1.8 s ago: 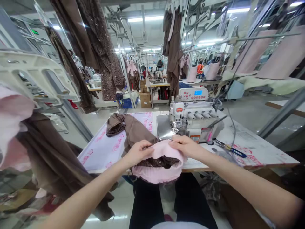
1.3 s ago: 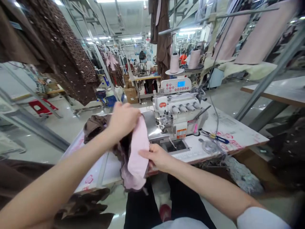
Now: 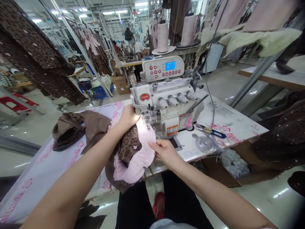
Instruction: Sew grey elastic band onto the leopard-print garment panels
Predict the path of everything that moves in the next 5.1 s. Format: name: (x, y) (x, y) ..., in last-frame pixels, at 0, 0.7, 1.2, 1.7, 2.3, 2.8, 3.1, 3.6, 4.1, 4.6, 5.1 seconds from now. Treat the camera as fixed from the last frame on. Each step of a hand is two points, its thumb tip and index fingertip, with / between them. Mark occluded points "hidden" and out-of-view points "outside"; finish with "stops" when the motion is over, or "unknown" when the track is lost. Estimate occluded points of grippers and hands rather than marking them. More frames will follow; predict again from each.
brown leopard-print pants with pink waistband: (119, 145) (116, 180) (115, 172) (111, 170) (113, 155) (113, 186) (113, 186) (107, 172) (110, 161) (108, 152) (108, 171)
left hand: (140, 112)/(141, 111) outside (139, 162)/(131, 156) (105, 156)/(108, 159) (113, 129)/(113, 128) outside outside (127, 163)/(126, 165) (109, 134)/(113, 129) (142, 159)/(143, 160) (145, 227)/outside
right hand: (149, 142)/(155, 150) (146, 217)/(151, 222) (148, 223)/outside (145, 209)/(151, 224) (144, 155)/(146, 160) (144, 212)/(145, 217) (149, 218)/(156, 224) (147, 219)/outside (147, 184)/(155, 195) (144, 148)/(151, 155) (147, 175)/(151, 179)

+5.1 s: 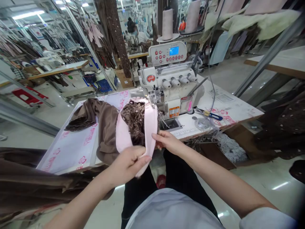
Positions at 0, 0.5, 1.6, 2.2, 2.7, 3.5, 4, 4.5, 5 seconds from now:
brown leopard-print pants with pink waistband: (123, 130) (126, 132) (126, 124) (124, 120) (128, 134) (125, 124) (122, 124) (108, 139) (105, 151)
left hand: (151, 162)/(141, 173) (149, 141)/(148, 143) (123, 101)/(125, 104) (152, 138)/(147, 147) (148, 147)/(148, 148) (128, 109)/(128, 115) (121, 124)/(117, 125) unknown
right hand: (152, 136)/(155, 143) (153, 157)/(157, 168) (152, 130)/(157, 139) (148, 120)/(155, 127) (154, 163)/(159, 174) (152, 140)/(158, 149) (150, 119)/(156, 127) stops

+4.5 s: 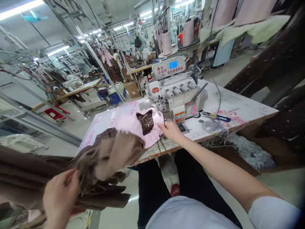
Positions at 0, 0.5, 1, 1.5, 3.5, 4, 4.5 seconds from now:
brown leopard-print pants with pink waistband: (123, 143) (122, 154) (131, 167) (135, 163) (124, 116) (121, 135) (123, 134)
right hand: (158, 124)/(163, 132) (159, 124)/(164, 131) (164, 195)/(173, 206) (161, 169)/(162, 176) (156, 112)/(159, 118) (155, 111)/(160, 115) (155, 127)/(163, 139)

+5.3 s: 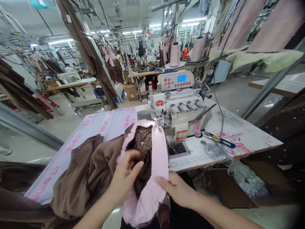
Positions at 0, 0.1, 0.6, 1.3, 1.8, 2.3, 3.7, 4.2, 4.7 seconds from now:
brown leopard-print pants with pink waistband: (122, 165) (122, 165) (121, 158) (120, 176) (119, 169) (119, 159) (123, 164) (119, 155) (122, 171)
left hand: (146, 167)/(145, 171) (140, 155)/(141, 152) (131, 144)/(133, 138) (156, 203)/(157, 207) (128, 147)/(132, 145) (141, 148)/(141, 147) (124, 138)/(125, 141) (141, 133)/(142, 132) (156, 174)/(150, 181)
right hand: (157, 181)/(161, 196) (157, 180)/(161, 196) (158, 163)/(162, 178) (159, 214)/outside (155, 199)/(161, 216) (157, 166)/(166, 180) (160, 188)/(168, 206) (157, 151)/(165, 165) (157, 172)/(160, 186)

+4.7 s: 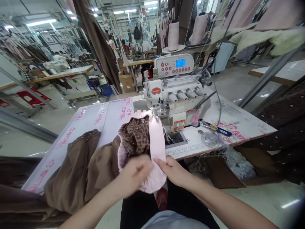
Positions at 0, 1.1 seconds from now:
brown leopard-print pants with pink waistband: (117, 162) (113, 150)
left hand: (152, 163)/(147, 170) (142, 144)/(152, 127)
right hand: (154, 161)/(156, 174) (160, 142)/(159, 151)

